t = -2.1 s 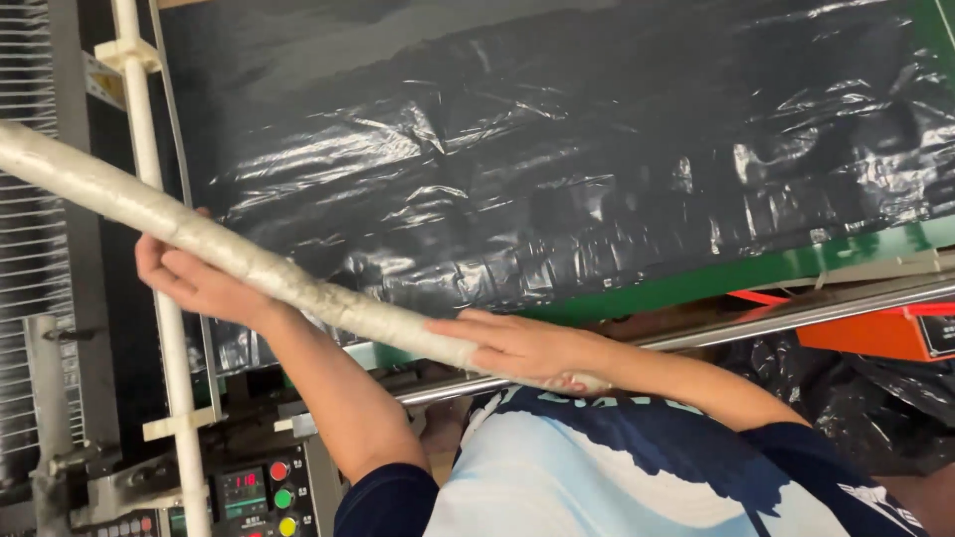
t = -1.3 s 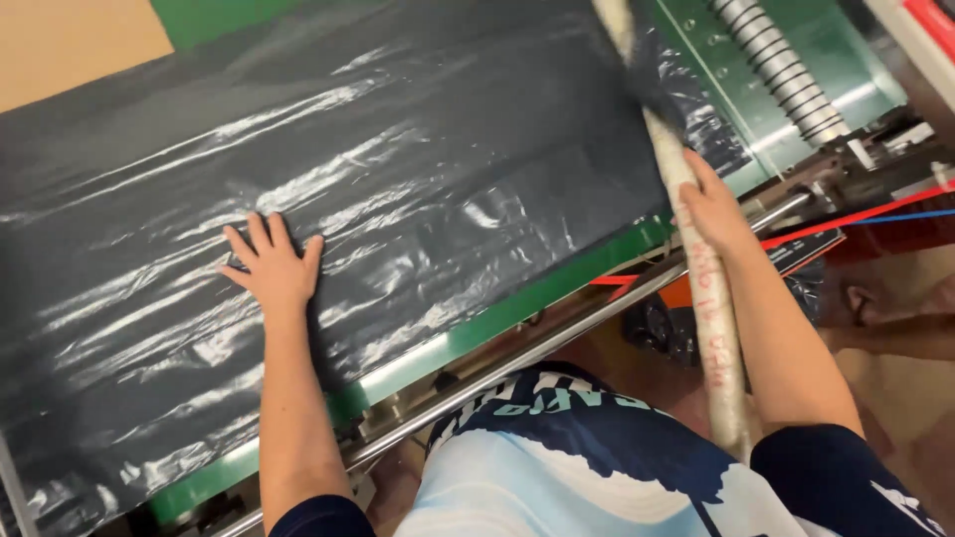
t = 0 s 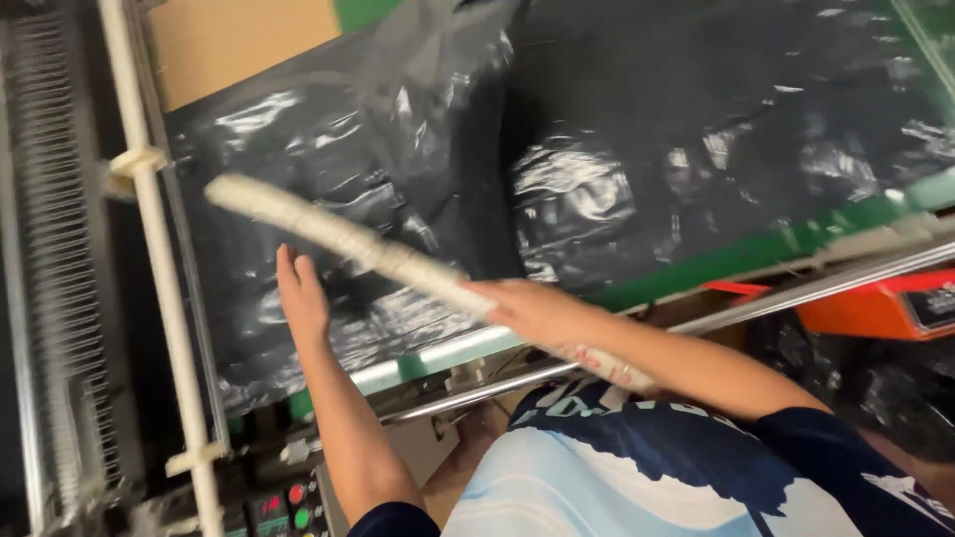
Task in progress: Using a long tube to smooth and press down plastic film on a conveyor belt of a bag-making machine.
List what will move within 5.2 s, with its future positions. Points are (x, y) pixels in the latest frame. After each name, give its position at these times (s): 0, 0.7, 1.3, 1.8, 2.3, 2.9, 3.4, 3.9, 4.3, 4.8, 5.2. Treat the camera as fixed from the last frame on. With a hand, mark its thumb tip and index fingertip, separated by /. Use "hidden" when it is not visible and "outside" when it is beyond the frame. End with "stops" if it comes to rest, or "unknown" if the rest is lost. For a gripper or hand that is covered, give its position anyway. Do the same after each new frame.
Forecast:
long white wrapped tube: (410, 268) (832, 182) (322, 364) (576, 210) (838, 192) (348, 337) (478, 254) (851, 185) (691, 160) (317, 366) (599, 254)
black plastic bag sheet: (388, 194) (499, 172) (517, 171) hidden hidden hidden hidden hidden hidden hidden hidden
black plastic bag sheet: hidden hidden hidden (469, 196) (498, 183) (507, 181) hidden hidden hidden hidden hidden
black plastic bag sheet: hidden hidden hidden hidden hidden hidden (401, 212) (539, 165) (519, 169) (519, 169) hidden
black plastic bag sheet: hidden hidden hidden hidden hidden hidden hidden hidden hidden (270, 227) (400, 196)
left hand: (301, 258)/(283, 246) (443, 205)/(411, 186) (192, 348)/(162, 336) (358, 222)/(329, 213) (443, 202)/(412, 182) (223, 324)/(177, 311) (301, 252)/(279, 244) (479, 200)/(447, 176) (427, 198)/(398, 179) (197, 338)/(162, 331) (336, 226)/(306, 213)
right hand: (495, 318)/(466, 289) (824, 161)/(834, 119) (466, 384)/(417, 362) (603, 250)/(580, 208) (825, 153)/(843, 112) (470, 364)/(425, 341) (534, 298)/(500, 258) (841, 191)/(851, 142) (711, 207)/(704, 153) (429, 384)/(387, 362) (567, 255)/(558, 231)

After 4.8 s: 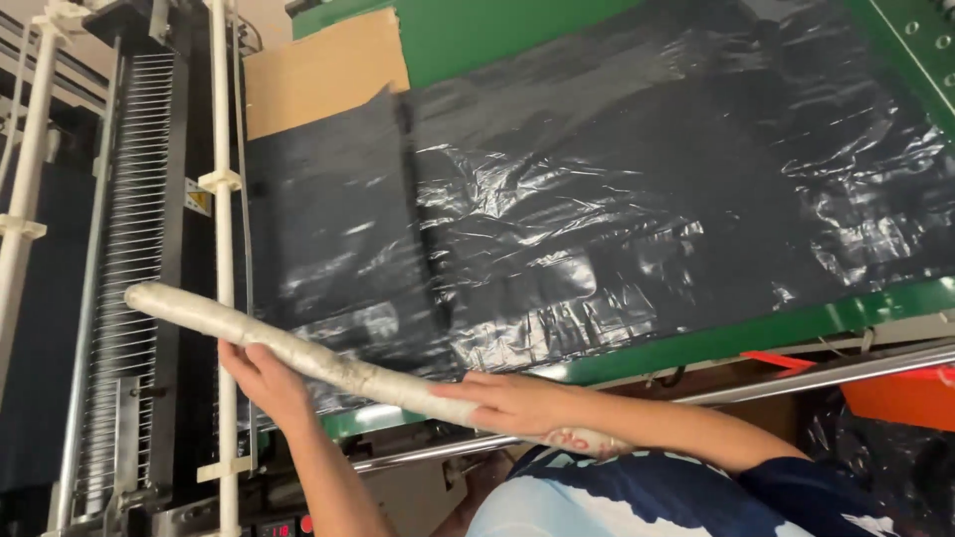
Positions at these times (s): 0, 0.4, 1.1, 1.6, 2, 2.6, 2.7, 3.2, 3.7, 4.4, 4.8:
long white wrapped tube: (366, 380) (648, 301) (698, 241) (341, 376) (435, 291) (473, 277) (469, 278) (387, 291) (293, 355) (743, 267) (884, 262)
black plastic bag sheet: (336, 246) (459, 229) (541, 225) (541, 225) (541, 225) (541, 225) (541, 225) (541, 225) hidden hidden hidden
black plastic bag sheet: hidden hidden hidden hidden hidden hidden hidden hidden hidden (510, 227) (588, 208)
left hand: (256, 342)/(226, 331) (390, 252)/(363, 237) (461, 248)/(439, 226) (245, 342)/(228, 328) (348, 260)/(326, 238) (406, 277)/(391, 253) (393, 276)/(379, 254) (348, 274)/(329, 264) (205, 325)/(229, 322) (464, 255)/(440, 230) (630, 283)/(617, 234)
right hand: (475, 409)/(435, 383) (616, 298)/(608, 275) (711, 268)/(705, 223) (466, 410)/(426, 390) (522, 371)/(493, 334) (538, 363)/(523, 321) (534, 360)/(517, 319) (477, 357)/(460, 326) (403, 398)/(371, 369) (744, 261)/(736, 228) (890, 258)/(893, 218)

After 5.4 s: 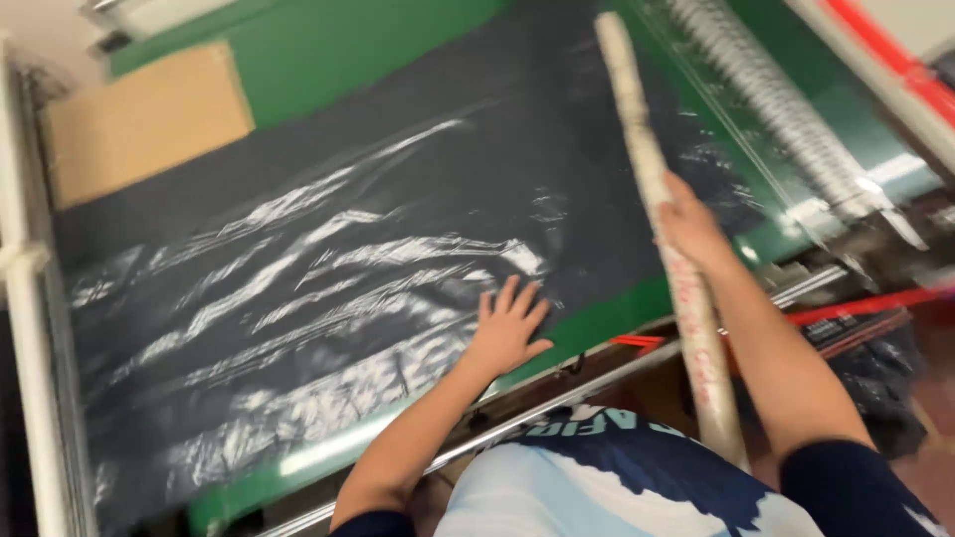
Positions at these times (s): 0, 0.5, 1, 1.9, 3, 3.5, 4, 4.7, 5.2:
long white wrapped tube: (664, 216) (325, 326) (198, 480) (671, 251) (408, 339) (690, 275) (406, 307) (394, 323) (685, 243)
black plastic bag sheet: (388, 246) (343, 281) (343, 281) hidden hidden hidden hidden hidden hidden
black plastic bag sheet: hidden hidden (105, 340) (404, 273) hidden hidden hidden hidden hidden
black plastic bag sheet: hidden hidden hidden hidden (258, 314) (414, 270) (437, 252) hidden hidden
black plastic bag sheet: hidden hidden hidden hidden hidden hidden hidden (318, 270) (416, 260)
left hand: (549, 348)/(544, 307) (215, 382)/(185, 363) (65, 483)/(19, 475) (348, 291)/(318, 272) (205, 336)/(182, 331) (364, 285)/(332, 268) (252, 334)/(219, 315) (238, 338)/(210, 327) (354, 281)/(325, 266)
right hand: (658, 209)/(658, 177) (426, 363)/(393, 337) (335, 475)/(284, 467) (667, 236)/(667, 200) (451, 369)/(436, 351) (696, 255)/(694, 226) (478, 356)/(449, 317) (445, 358)/(420, 339) (678, 215)/(681, 186)

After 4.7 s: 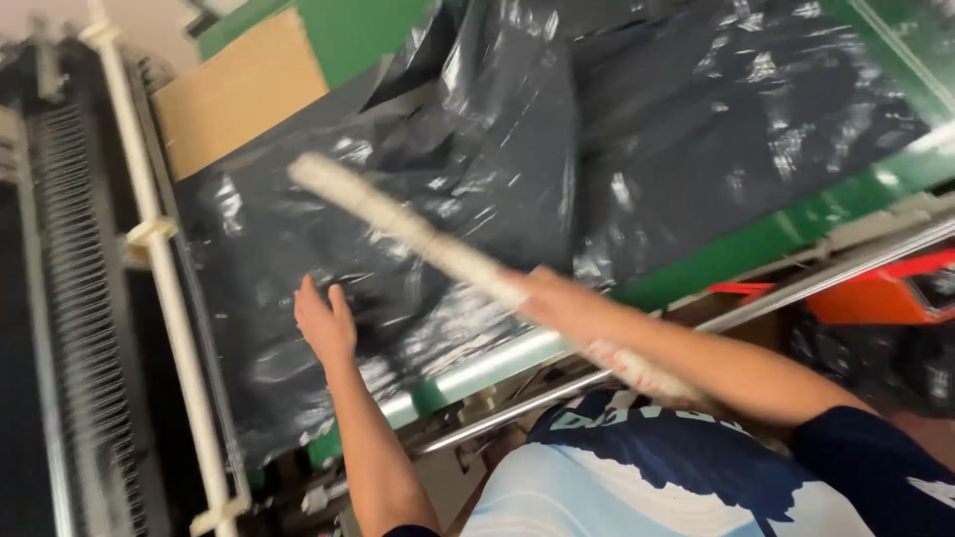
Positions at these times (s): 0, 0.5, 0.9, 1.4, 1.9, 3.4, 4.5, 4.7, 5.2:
long white wrapped tube: (477, 268) (803, 171) (563, 219) (324, 428) (735, 184) (557, 235) (334, 407) (329, 410) (743, 201)
black plastic bag sheet: (410, 209) (497, 204) (484, 197) (484, 197) hidden hidden hidden hidden hidden
black plastic bag sheet: hidden hidden hidden (275, 293) (463, 208) hidden hidden hidden hidden
black plastic bag sheet: hidden hidden hidden hidden hidden (441, 227) (483, 222) (483, 222) hidden
black plastic bag sheet: hidden hidden hidden hidden hidden hidden hidden (245, 310) (483, 212)
left hand: (334, 288)/(309, 278) (433, 234)/(404, 219) (362, 272)/(339, 258) (207, 413)/(171, 411) (406, 250)/(381, 235) (350, 264)/(324, 255) (196, 405)/(183, 388) (195, 404)/(187, 386) (413, 244)/(384, 232)
right hand: (529, 302)/(503, 284) (795, 138)/(800, 103) (603, 250)/(583, 214) (439, 426)/(395, 417) (723, 182)/(719, 143) (591, 268)/(568, 235) (450, 411)/(406, 398) (449, 418)/(403, 405) (732, 194)/(720, 156)

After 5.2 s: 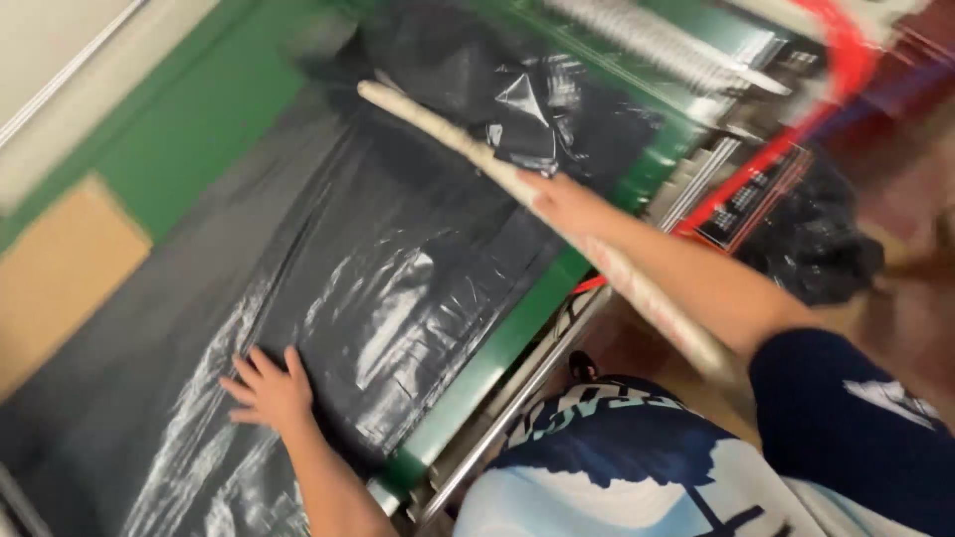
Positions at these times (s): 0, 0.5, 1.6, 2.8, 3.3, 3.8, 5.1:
long white wrapped tube: (545, 201) (519, 190) (487, 254) outside (466, 260) (563, 170) (572, 232)
black plastic bag sheet: (343, 291) (351, 255) hidden hidden hidden hidden hidden
black plastic bag sheet: hidden hidden (300, 332) (294, 365) hidden hidden hidden
black plastic bag sheet: hidden hidden hidden hidden (286, 345) (330, 294) hidden
left hand: (284, 348)/(251, 349) (266, 353)/(248, 349) (248, 386)/(211, 391) outside (242, 409)/(205, 422) (313, 363)/(275, 361) (289, 349)/(250, 353)
right hand: (533, 199)/(513, 173) (521, 208)/(501, 170) (486, 267)/(457, 248) outside (495, 270)/(473, 260) (560, 161)/(550, 136) (560, 227)/(538, 197)

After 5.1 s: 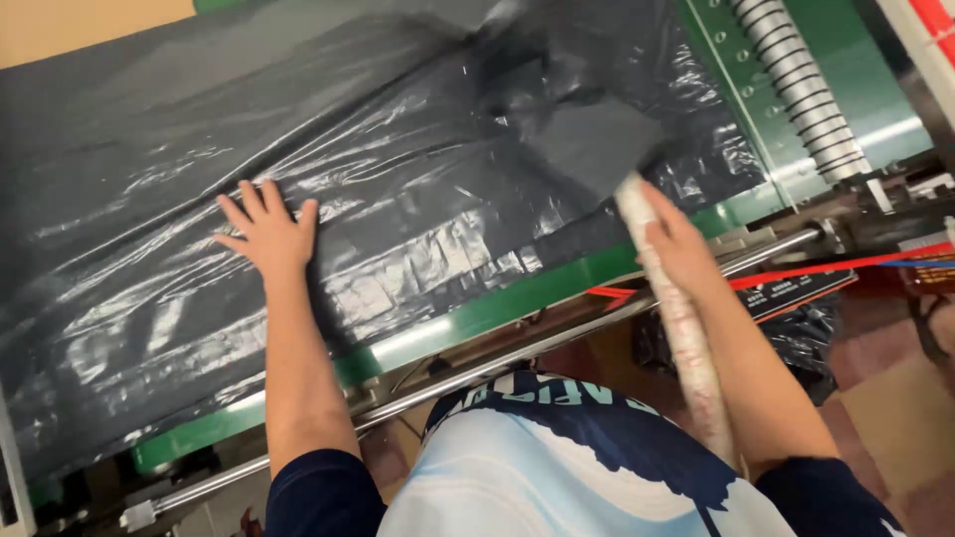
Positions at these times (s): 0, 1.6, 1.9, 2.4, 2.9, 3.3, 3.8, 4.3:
long white wrapped tube: (649, 239) outside outside outside outside outside (592, 334) (642, 318)
black plastic bag sheet: (358, 201) (310, 167) (310, 167) hidden hidden hidden hidden hidden
black plastic bag sheet: hidden hidden hidden hidden hidden outside (304, 312) (295, 309)
left hand: (307, 204)/(265, 186) outside/(367, 518) outside unknown
right hand: (641, 229)/(636, 190) outside outside unknown

